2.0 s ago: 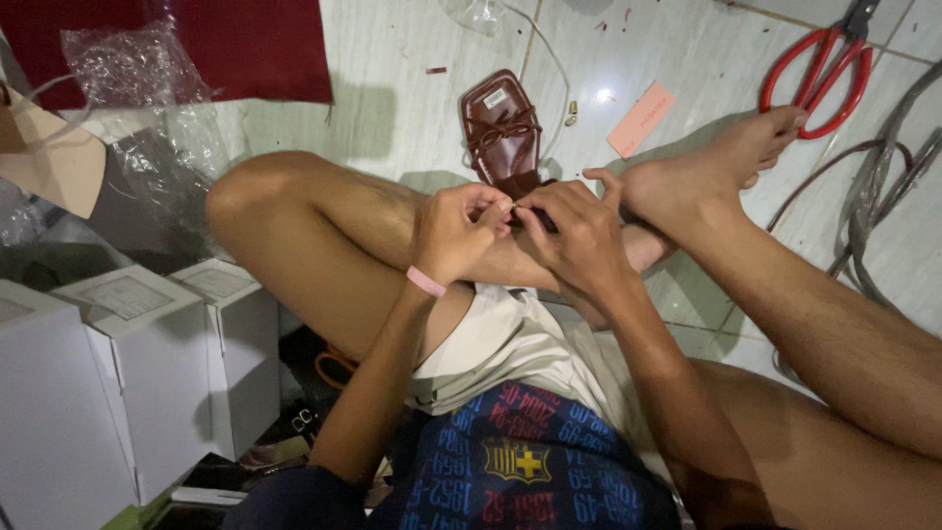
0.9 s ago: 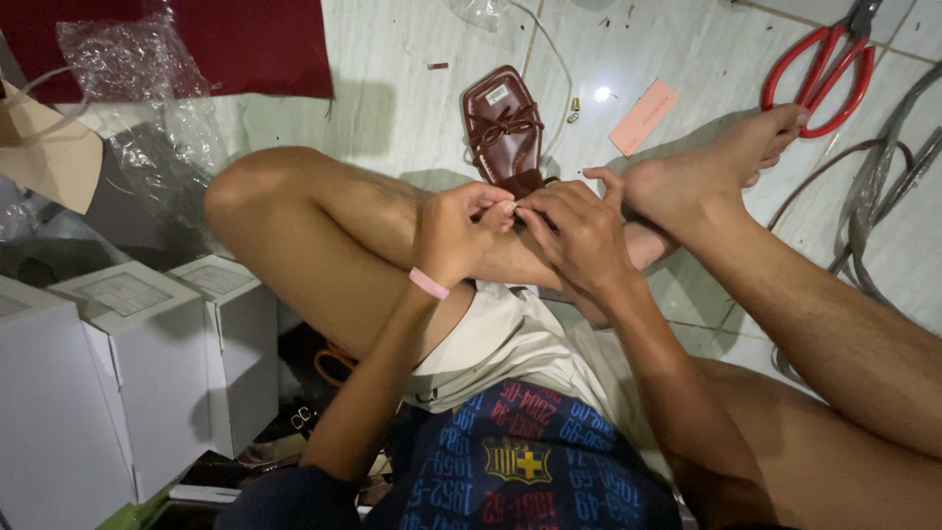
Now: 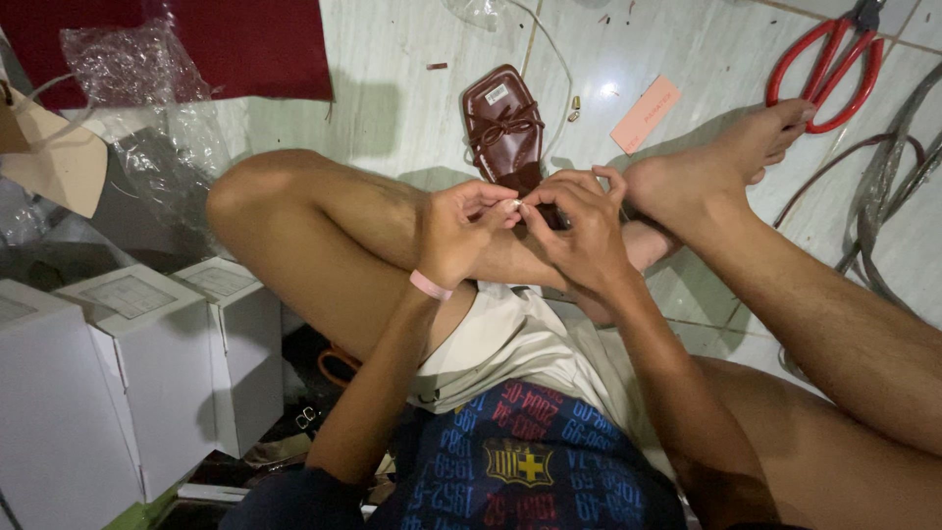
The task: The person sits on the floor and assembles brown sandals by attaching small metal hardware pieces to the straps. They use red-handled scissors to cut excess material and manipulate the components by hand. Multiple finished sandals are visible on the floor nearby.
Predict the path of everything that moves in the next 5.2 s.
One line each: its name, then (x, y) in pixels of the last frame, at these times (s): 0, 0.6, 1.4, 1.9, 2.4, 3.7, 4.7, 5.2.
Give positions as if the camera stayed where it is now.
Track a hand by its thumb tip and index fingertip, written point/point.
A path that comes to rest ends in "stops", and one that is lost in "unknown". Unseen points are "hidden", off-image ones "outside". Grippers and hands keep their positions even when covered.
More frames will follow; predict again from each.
left hand: (511, 205)/(514, 197) (508, 207)/(513, 195) (513, 214)/(515, 207) (511, 210)/(506, 183) (512, 213)/(513, 182) (507, 192)/(507, 186) (507, 202)/(510, 196) (504, 196)/(505, 178)
right hand: (527, 212)/(532, 206) (529, 215)/(533, 206) (528, 216)/(530, 212) (528, 217)/(532, 196) (532, 223)/(529, 209) (558, 193)/(561, 175) (524, 207)/(529, 205) (527, 209)/(533, 199)

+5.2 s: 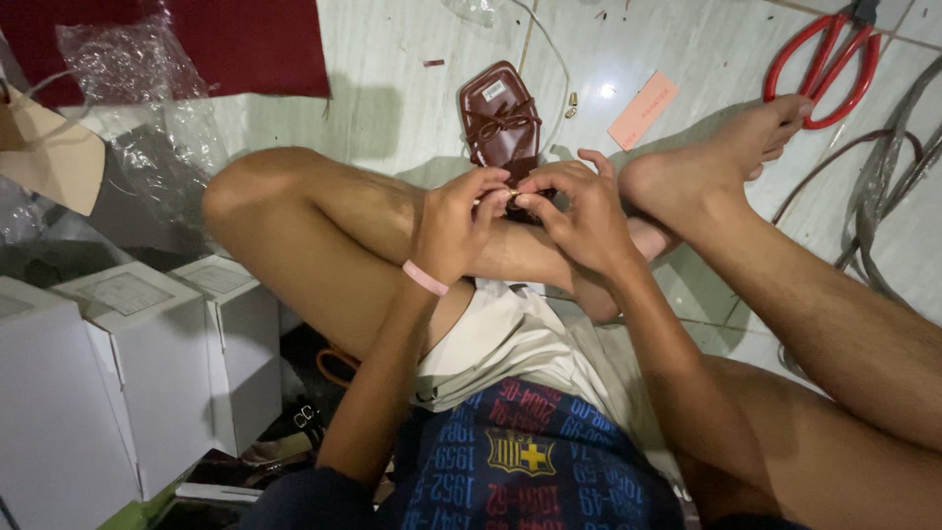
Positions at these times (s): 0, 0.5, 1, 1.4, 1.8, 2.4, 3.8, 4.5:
left hand: (500, 190)/(501, 172) (508, 195)/(506, 186) (508, 200)/(507, 191) (501, 200)/(512, 197) (499, 197)/(503, 187) stops

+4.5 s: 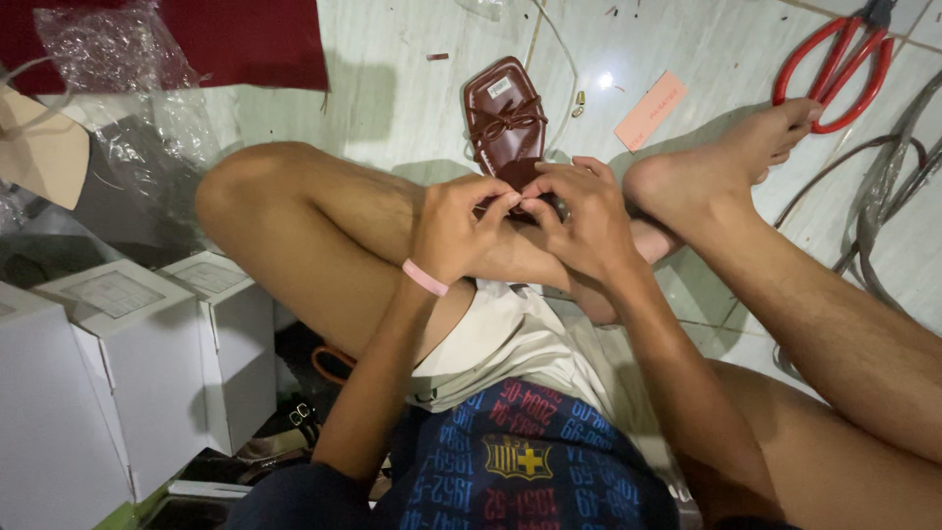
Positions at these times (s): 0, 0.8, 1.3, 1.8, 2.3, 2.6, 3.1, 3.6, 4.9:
small brown strap piece with metal tip: (520, 197) (522, 198) (491, 183) (519, 191) (520, 194) (499, 183) (502, 185) stops
left hand: (514, 197)/(510, 192) (514, 200)/(513, 195) (498, 194)/(502, 168) (507, 191)/(510, 181) (506, 193)/(503, 188) (500, 191)/(497, 173) (501, 186)/(495, 176) (493, 189)/(496, 181) (500, 187)/(495, 184)
right hand: (528, 206)/(533, 197) (529, 209)/(535, 193) (544, 201)/(553, 155) (543, 198)/(551, 160) (545, 196)/(551, 160) (561, 185)/(573, 147) (756, 55)/(790, 25) (509, 199)/(517, 181) (520, 188)/(524, 178)

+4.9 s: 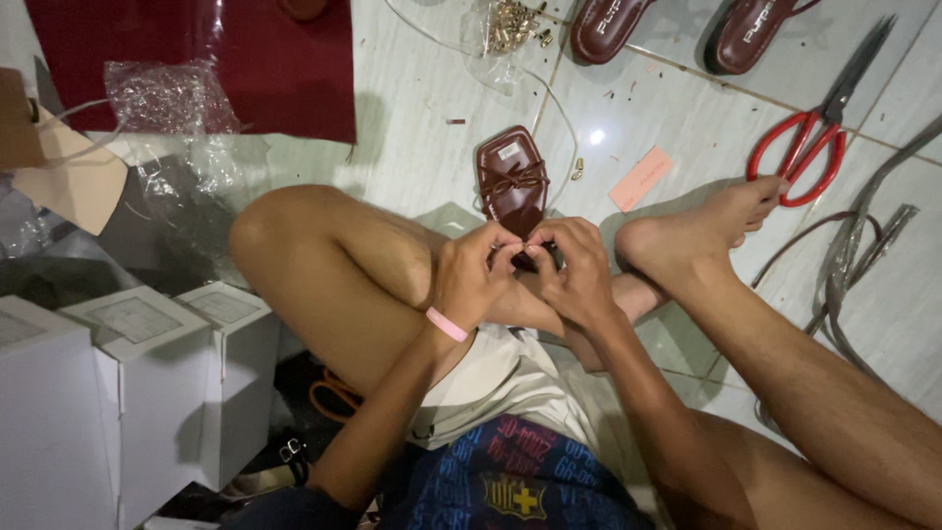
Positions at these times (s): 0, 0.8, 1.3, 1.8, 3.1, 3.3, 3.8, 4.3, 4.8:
red-handled scissors: (820, 125) (811, 120) (796, 117) (688, 283) (613, 317) (617, 311) (615, 315) (614, 317) (610, 324)
small brown strap piece with metal tip: (523, 246) (520, 251) (522, 253) (520, 254) (518, 264) stops
left hand: (516, 247)/(512, 244) (522, 253)/(521, 253) (527, 258)/(515, 238) (520, 260)/(506, 237) (514, 274)/(497, 258) stops
right hand: (533, 249)/(538, 241) (773, 148)/(806, 146) (755, 162)/(782, 155) (673, 279)/(680, 266) (612, 342)/(634, 303) (614, 343)/(637, 298) (612, 344)/(634, 301) (614, 341)/(637, 312) (609, 337)/(633, 314)

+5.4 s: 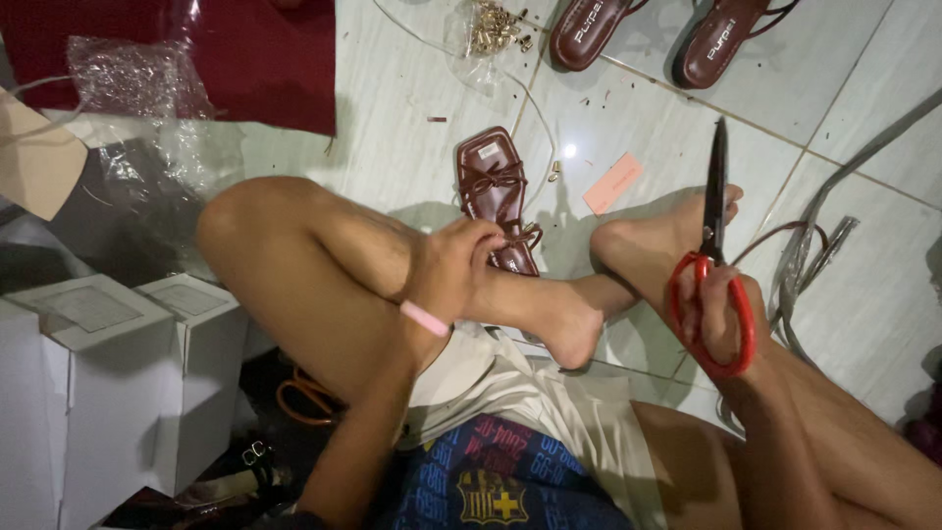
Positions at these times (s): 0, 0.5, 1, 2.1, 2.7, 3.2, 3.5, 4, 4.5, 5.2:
red-handled scissors: (709, 265) (764, 230) (776, 203) (738, 161) (726, 151) (702, 172) stops
small brown strap piece with metal tip: (495, 243) (485, 227) (424, 171) (540, 130) (512, 55) (560, 21) outside outside (492, 114) (486, 132)
left hand: (492, 241)/(494, 233) (498, 225)/(492, 221) (449, 158)/(441, 160) (555, 136)/(553, 122) (528, 59)/(526, 47) (576, 25)/(577, 13) outside outside (499, 136)/(493, 131) (497, 148)/(494, 146)
right hand: (718, 261)/(685, 302) (816, 216)/(731, 257) (810, 179)/(749, 213) (761, 146)/(740, 183) (725, 162)/(732, 176) (699, 170)/(734, 169) (666, 91)/(682, 89) (645, 59)/(655, 59) (582, 153)/(581, 147) (584, 126)/(593, 117)

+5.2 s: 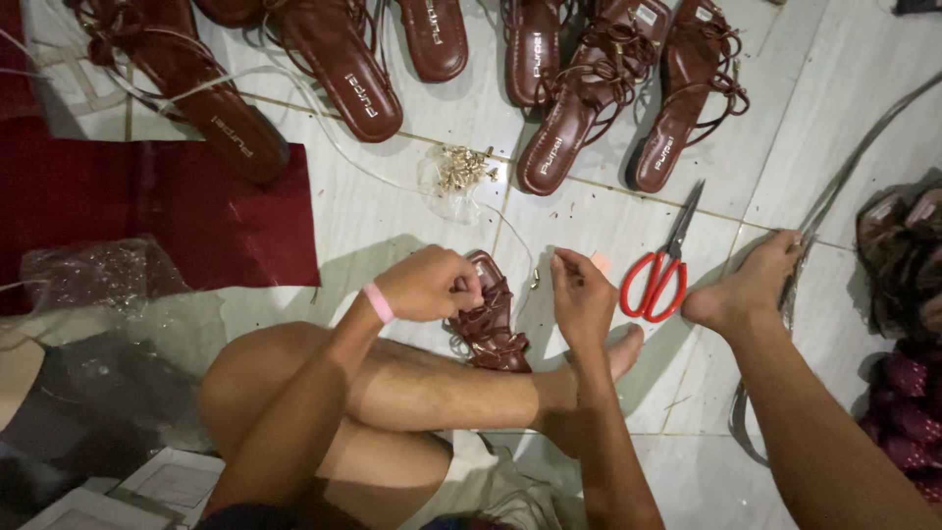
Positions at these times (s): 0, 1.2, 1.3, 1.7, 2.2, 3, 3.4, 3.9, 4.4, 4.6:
red-handled scissors: (667, 261) (613, 274) (573, 288) (551, 289) (553, 292) (577, 296) (676, 286) (664, 295) stops
small brown strap piece with metal tip: (464, 286) (456, 300) (455, 304) (455, 303) (457, 309) (462, 311) (459, 304) (423, 193) (401, 172) (406, 177)
left hand: (477, 302)/(472, 297) (471, 291)/(462, 286) (470, 290)/(461, 285) (470, 291)/(460, 286) (474, 292)/(465, 290) (476, 297)/(468, 294) (475, 295)/(457, 285) (444, 184)/(440, 170) (426, 161)/(423, 156) (429, 167)/(428, 160)
right hand: (555, 260)/(562, 250) (594, 297)/(610, 279) (560, 332)/(590, 296) (539, 342)/(573, 285) (537, 339)/(584, 290) (562, 315)/(588, 290) (657, 288)/(684, 295) (658, 281)/(670, 272) (483, 203)/(498, 187) (482, 204)/(493, 199)

